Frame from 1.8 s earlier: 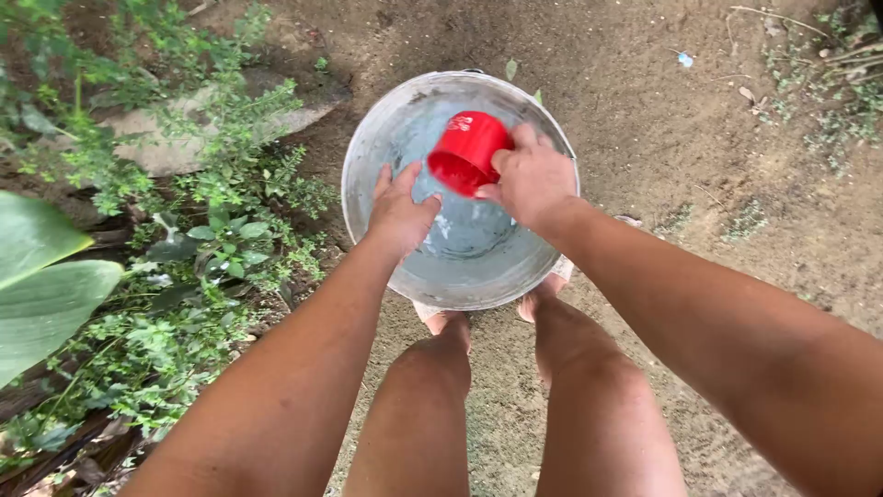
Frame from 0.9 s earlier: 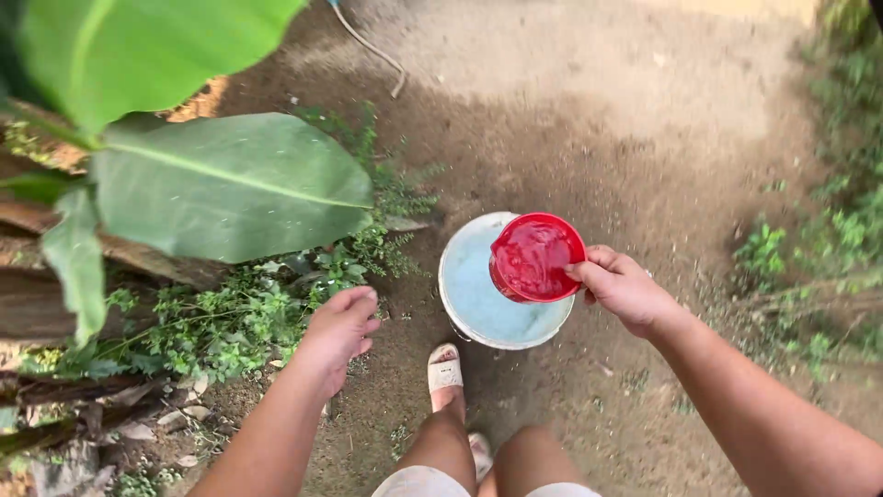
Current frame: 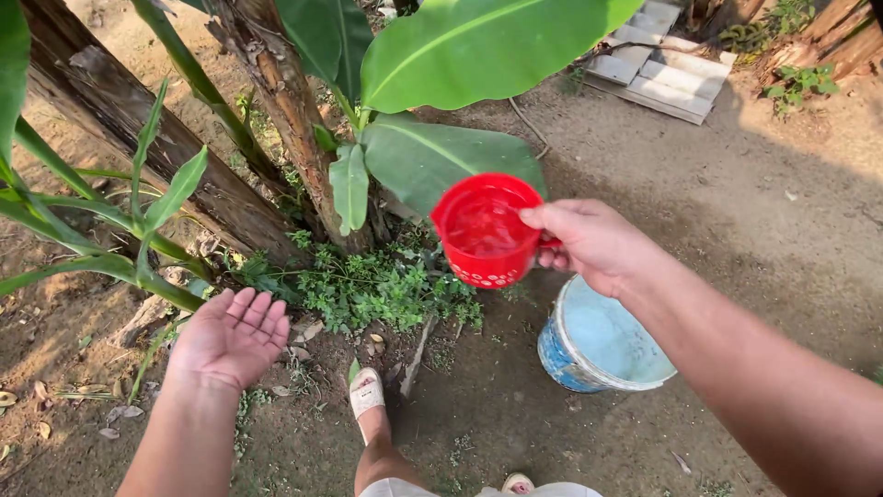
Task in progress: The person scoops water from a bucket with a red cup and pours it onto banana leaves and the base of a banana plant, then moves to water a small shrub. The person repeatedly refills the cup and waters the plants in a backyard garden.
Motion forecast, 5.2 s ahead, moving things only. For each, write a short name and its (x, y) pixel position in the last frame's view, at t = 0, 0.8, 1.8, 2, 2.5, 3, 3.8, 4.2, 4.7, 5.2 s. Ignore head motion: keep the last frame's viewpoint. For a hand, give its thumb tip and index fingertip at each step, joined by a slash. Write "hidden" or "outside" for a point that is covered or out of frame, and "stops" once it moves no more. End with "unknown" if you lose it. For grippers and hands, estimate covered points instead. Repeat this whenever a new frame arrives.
red plastic cup: (488, 231) outside outside outside outside outside outside outside (75, 2) outside
left hand: (236, 289)/(252, 289) (36, 109)/(39, 95) outside outside outside outside (1, 107)/outside outside outside outside
right hand: (518, 219)/(519, 229) outside outside outside outside outside outside outside outside outside

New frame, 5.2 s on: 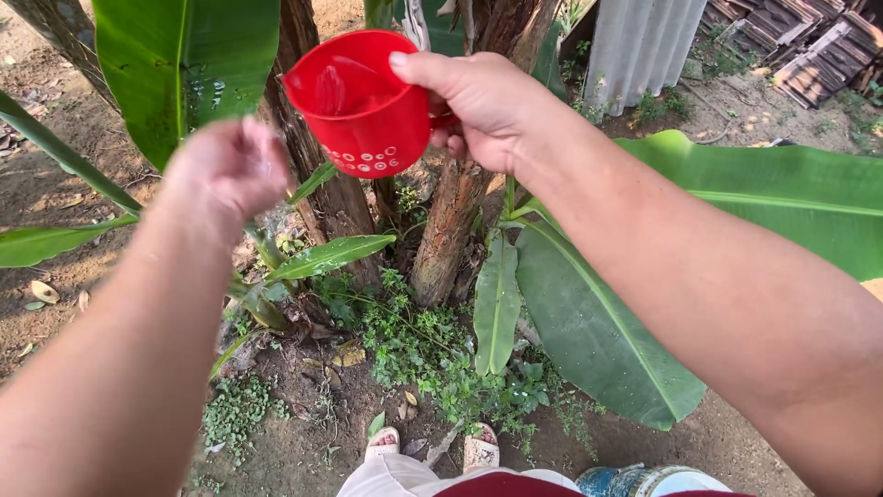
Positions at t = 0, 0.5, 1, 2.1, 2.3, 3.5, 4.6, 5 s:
red plastic cup: (360, 104) (462, 149) (400, 136) (611, 128) (659, 96) (824, 97) (838, 114) (861, 168)
left hand: (241, 124)/(251, 122) (162, 52)/(191, 53) (301, 225)/(310, 214) (465, 189)/(485, 189) (504, 149)/(531, 155) (638, 117)/(669, 109) (657, 144)/(679, 152) (733, 88)/(724, 113)
right hand: (397, 72)/(402, 100) (482, 125)/(497, 147) (407, 115)/(428, 138) (618, 117)/(668, 141) (671, 84)/(673, 105) (872, 70)/(847, 76) (859, 100)/(881, 125) outside

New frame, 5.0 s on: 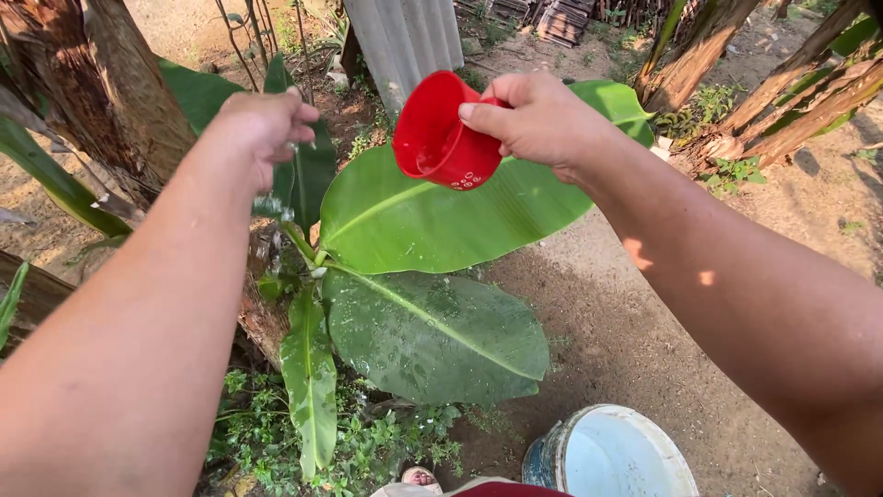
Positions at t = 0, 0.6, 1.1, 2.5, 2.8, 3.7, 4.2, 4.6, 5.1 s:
red plastic cup: (447, 133) (425, 184) (477, 201) (326, 191) (557, 390) outside (630, 459) (662, 333) (340, 320)
left hand: (296, 94)/(315, 121) (353, 241)/(369, 245) (262, 224)/(287, 225) (266, 241)/(282, 244) (287, 266)/(297, 272) (541, 329)/(537, 336) (538, 331)/(538, 338) (601, 329)/(568, 327) (339, 330)/(311, 305)
right hand: (467, 111)/(473, 127) (442, 178)/(454, 181) (490, 205)/(500, 206) (332, 250)/(352, 244) (586, 396)/(581, 411) (611, 491)/outside (650, 490)/(641, 487) (711, 369)/(694, 378) (387, 364)/(376, 374)

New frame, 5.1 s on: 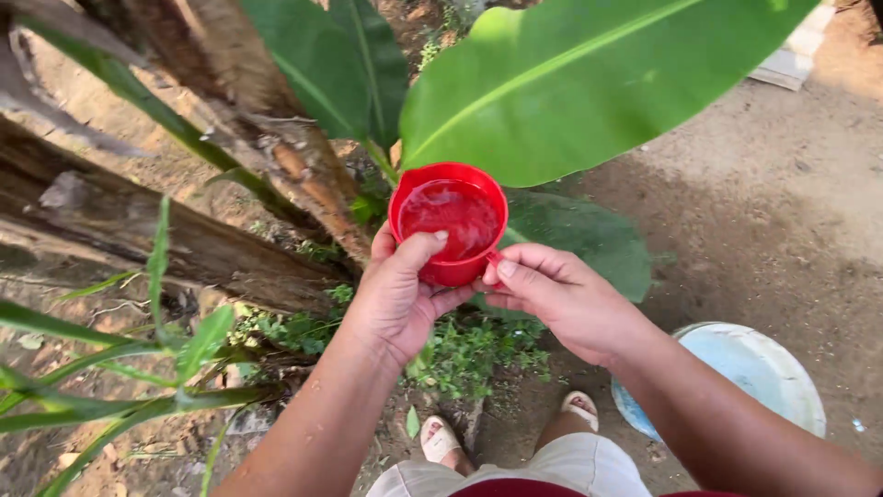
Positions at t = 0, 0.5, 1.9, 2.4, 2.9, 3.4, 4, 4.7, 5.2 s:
red plastic cup: (447, 224) (335, 207) (263, 177) (282, 161) (273, 157) (290, 172) (357, 168) (343, 176) (273, 175)
left hand: (450, 231)/(416, 210) (328, 194)/(290, 183) (228, 143)/(220, 184) (256, 140)/(251, 153) (246, 132)/(242, 145) (263, 150)/(263, 163) (359, 147)/(310, 153) (338, 152)/(307, 159) (257, 148)/(229, 169)
right hand: (497, 268)/(486, 278) (382, 170)/(384, 184) outside/(249, 10) (349, 38)/(346, 49) (317, 65)/(332, 83) outside (409, 174)/(418, 187) (495, 107)/(496, 116) (326, 134)/(347, 151)

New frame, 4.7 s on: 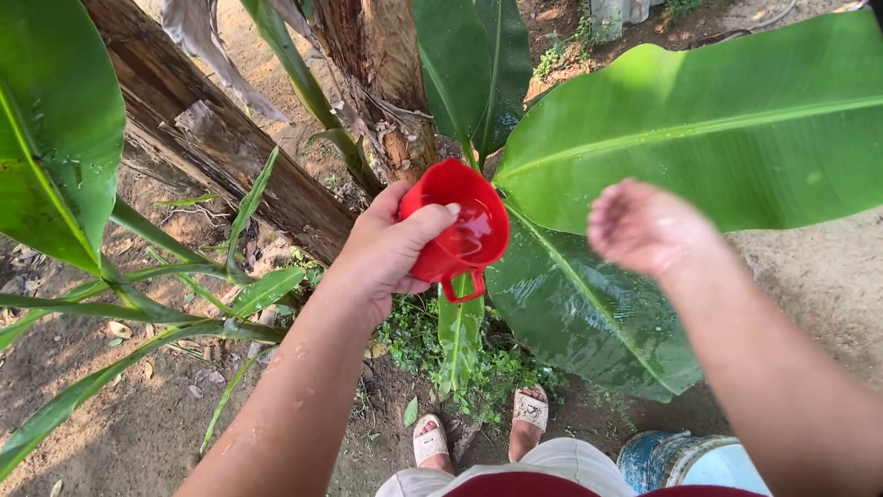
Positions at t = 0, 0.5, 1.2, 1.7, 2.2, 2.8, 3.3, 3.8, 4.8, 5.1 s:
red plastic cup: (453, 224) (389, 203) (380, 204) (372, 215) (362, 206) (368, 215) (368, 221) (342, 219) (370, 198) (336, 206)
left hand: (461, 210)/(421, 189) (389, 187)/(347, 178) (398, 193)/(338, 172) (367, 196)/(321, 185) (357, 190)/(304, 170) (374, 199)/(324, 178) (391, 209)/(326, 177) (353, 205)/(291, 188) (404, 202)/(315, 132) (318, 189)/(275, 170)
right hand: (617, 181)/(615, 192) (440, 159)/(455, 182) (470, 146)/(467, 167) (422, 85)/(431, 123) (481, 49)/(487, 71) (437, 141)/(438, 176) (523, 97)/(521, 108) (411, 164)/(417, 196) (437, 175)/(435, 196) outside

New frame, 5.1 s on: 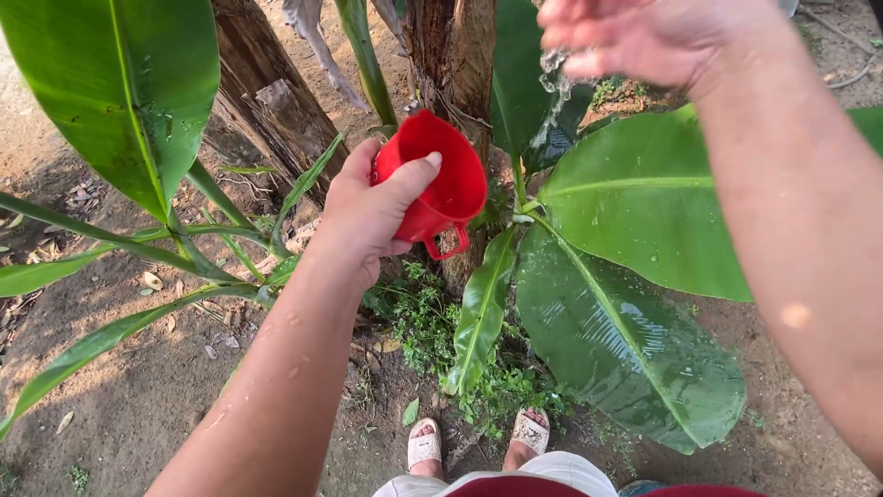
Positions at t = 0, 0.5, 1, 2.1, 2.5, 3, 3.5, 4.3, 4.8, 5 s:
red plastic cup: (433, 178) (508, 131) (403, 138) (785, 476) outside outside outside (699, 254) (808, 148) (782, 180)
left hand: (432, 156)/(380, 139) (532, 185)/(495, 70) (427, 160)/(361, 81) (770, 432)/(693, 385) (781, 463)/(746, 457) (714, 488)/(698, 485) (833, 492)/(813, 489) (512, 215)/(536, 226) (578, 90)/(572, 123) (456, 91)/(476, 112)
right hand: outside (533, 162)/(521, 169) (549, 11)/(528, 30) outside outside outside outside (792, 256)/(775, 285) outside (875, 184)/(861, 209)

